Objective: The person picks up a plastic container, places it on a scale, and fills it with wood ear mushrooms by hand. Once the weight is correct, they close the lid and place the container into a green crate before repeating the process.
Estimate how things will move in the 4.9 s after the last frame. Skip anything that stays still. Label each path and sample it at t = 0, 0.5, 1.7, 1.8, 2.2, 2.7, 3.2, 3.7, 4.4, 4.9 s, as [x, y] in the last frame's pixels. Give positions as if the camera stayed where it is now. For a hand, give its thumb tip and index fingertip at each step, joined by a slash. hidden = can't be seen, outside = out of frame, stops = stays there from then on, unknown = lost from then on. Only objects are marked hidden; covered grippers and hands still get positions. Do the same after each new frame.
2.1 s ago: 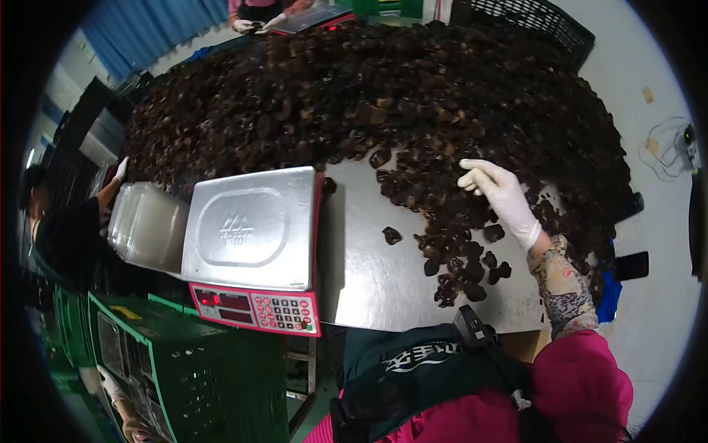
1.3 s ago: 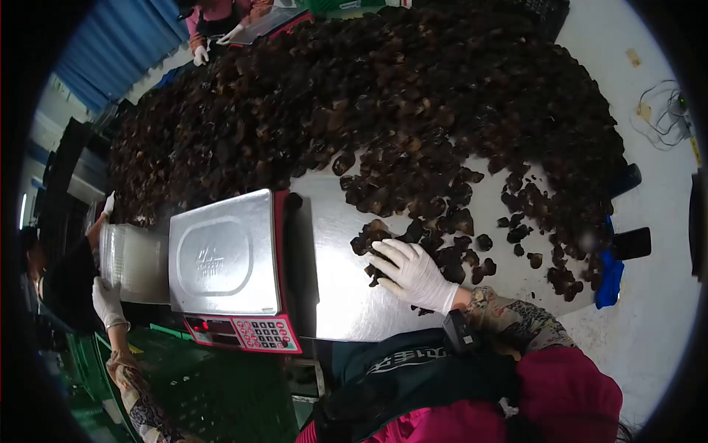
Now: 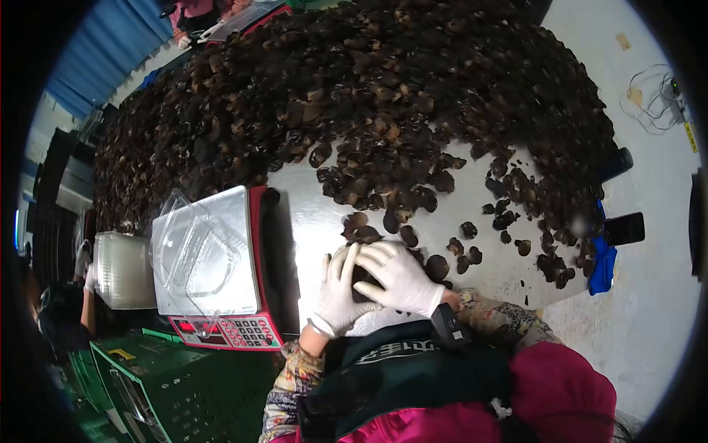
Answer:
clear plastic clamshell container: [200, 253] [200, 253] [200, 253] [200, 253] [200, 253] [200, 253] [200, 253] [200, 253] [198, 261] [225, 261]
handful of wood ear mushrooms: [374, 271] [388, 265] [212, 257] [210, 253] [208, 265] [219, 264] [212, 264] [192, 282] [195, 277] [209, 266]
left hand: [379, 308]/[353, 244] [372, 312]/[344, 243] [215, 281]/[174, 262] [214, 279]/[174, 260] [213, 287]/[175, 257] [392, 313]/[400, 291] [204, 290]/[184, 271] [149, 300]/[140, 289] [121, 312]/[130, 280] [202, 320]/[203, 303]
right hand: [360, 287]/[357, 256] [435, 303]/[430, 241] [216, 262]/[206, 253] [207, 251]/[198, 240] [192, 257]/[180, 248] [343, 226]/[324, 224] [266, 209]/[263, 210] [257, 219]/[265, 232] [221, 205]/[227, 207] [243, 251]/[237, 246]

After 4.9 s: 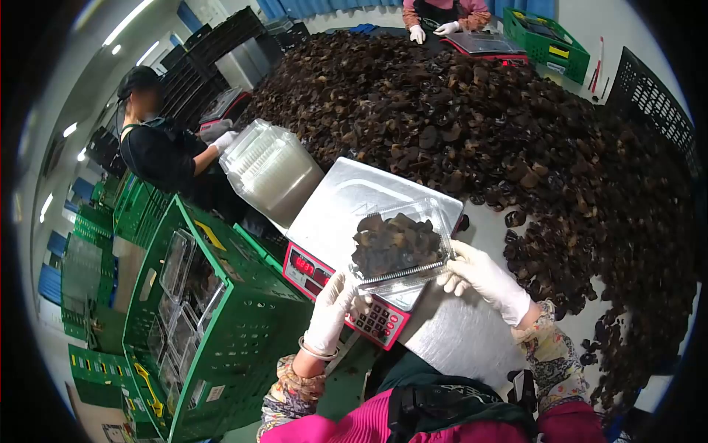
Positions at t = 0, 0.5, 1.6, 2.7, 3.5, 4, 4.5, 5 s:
clear plastic clamshell container: [398, 246] [395, 247] [181, 283] hidden hidden hidden hidden hidden
clear plastic clamshell container: hidden hidden hidden [248, 151] [378, 222] stops
handful of wood ear mushrooms: hidden hidden hidden hidden [504, 314] [491, 309] [504, 313] [490, 311]
left hand: [357, 284]/[359, 267] [354, 289]/[341, 262] [168, 312]/[163, 301] [241, 170]/[238, 162] [410, 327]/[418, 307] [488, 344]/[478, 287] [486, 348]/[495, 285] [494, 327]/[504, 276]
right hand: [449, 261]/[437, 250] [451, 269]/[449, 235] [558, 253]/[568, 241] [518, 287]/[525, 288] [510, 291]/[512, 277] [486, 313]/[493, 291] [545, 314]/[551, 305] [508, 296]/[517, 280]

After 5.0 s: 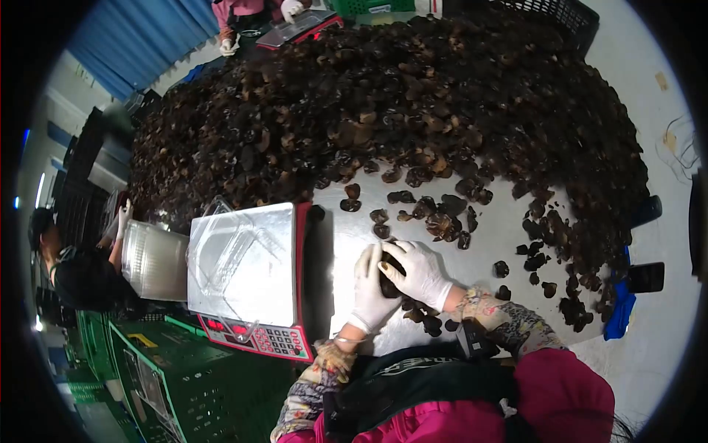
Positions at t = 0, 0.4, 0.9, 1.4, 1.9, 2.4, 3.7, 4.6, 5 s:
clear plastic clamshell container: [236, 259] [236, 259] [236, 259] [236, 259] [236, 259] [236, 259] [252, 257] [149, 403] hidden
handful of wood ear mushrooms: [391, 277] [337, 248] [235, 288] [245, 280] [245, 280] [255, 269] [257, 253] hidden hidden
left hand: [399, 292]/[373, 243] [341, 267]/[299, 228] [243, 300]/[206, 269] [403, 335]/[385, 289] [436, 320]/[436, 308] [239, 281]/[233, 278] [229, 306]/[222, 291] outside/[159, 441] [148, 425]/[135, 423]
right hand: [386, 261]/[388, 241] [307, 228]/[309, 225] [208, 279]/[211, 271] [363, 259]/[353, 232] [400, 275]/[391, 263] [261, 253]/[256, 246] [285, 250]/[281, 240] [344, 309]/[327, 303] [444, 229]/[439, 220]

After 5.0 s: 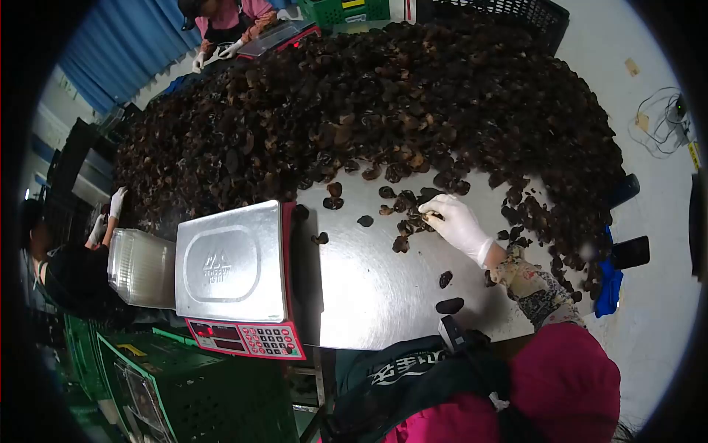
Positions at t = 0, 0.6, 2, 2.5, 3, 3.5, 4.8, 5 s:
clear plastic clamshell container: hidden [120, 265] [224, 242] stops
left hand: [141, 434]/[128, 433] [124, 276]/[116, 279] [364, 293]/[351, 270] [389, 255]/[357, 217] [348, 224]/[311, 203] [340, 270]/[318, 250] [335, 176]/[334, 163] [340, 192]/[342, 188]
right hand: [425, 218]/[420, 209] [442, 205]/[441, 203] [496, 295]/[487, 288] [443, 220]/[453, 179] [391, 166]/[385, 143] [371, 204]/[366, 201] [368, 179]/[369, 168] [368, 190]/[367, 186]

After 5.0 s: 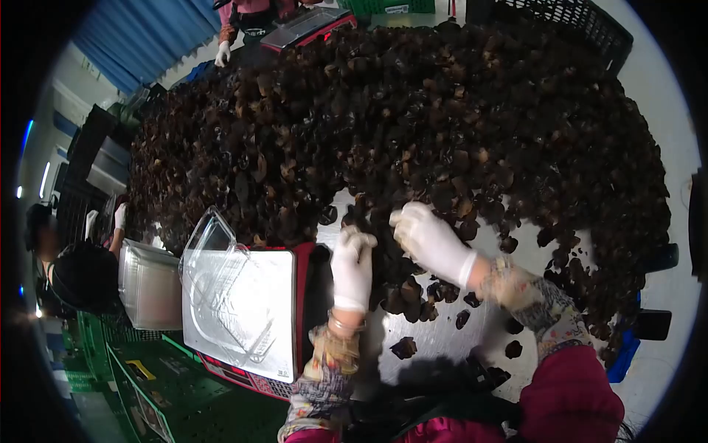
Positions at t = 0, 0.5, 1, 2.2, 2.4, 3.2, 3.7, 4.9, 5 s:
handful of wood ear mushrooms: hidden [396, 272] [395, 295] [375, 347] [371, 347] [360, 355] [357, 355] [372, 375] [372, 375]
left hand: [368, 244]/[371, 241] [390, 260]/[376, 233] [381, 283]/[342, 243] [374, 360]/[322, 330] [378, 353]/[319, 315] unknown
right hand: [401, 242]/[401, 237] [414, 248]/[421, 225] [386, 228]/[389, 205] [346, 300]/[342, 273] [340, 340]/[341, 315] [386, 387]/[369, 369] [369, 375]/[358, 347] [377, 319]/[379, 308] [421, 325]/[418, 315]

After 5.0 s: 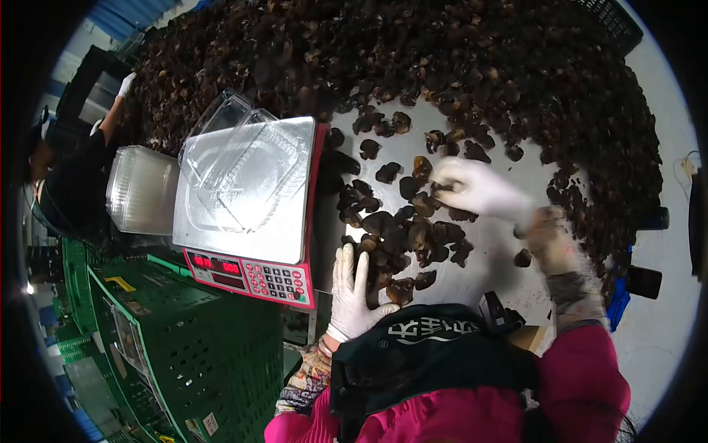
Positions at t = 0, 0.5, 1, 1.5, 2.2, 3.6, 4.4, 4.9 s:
handful of wood ear mushrooms: [396, 246] [404, 245] [408, 240] [410, 241] [401, 233] [260, 184] [271, 182] [253, 194]
right hand: [442, 197]/[439, 188] [460, 266]/[447, 224] [542, 297]/[536, 298] [469, 261]/[459, 228] [408, 253]/[398, 200] [343, 208]/[348, 186] [364, 165]/[361, 157] [252, 183]/[232, 161]

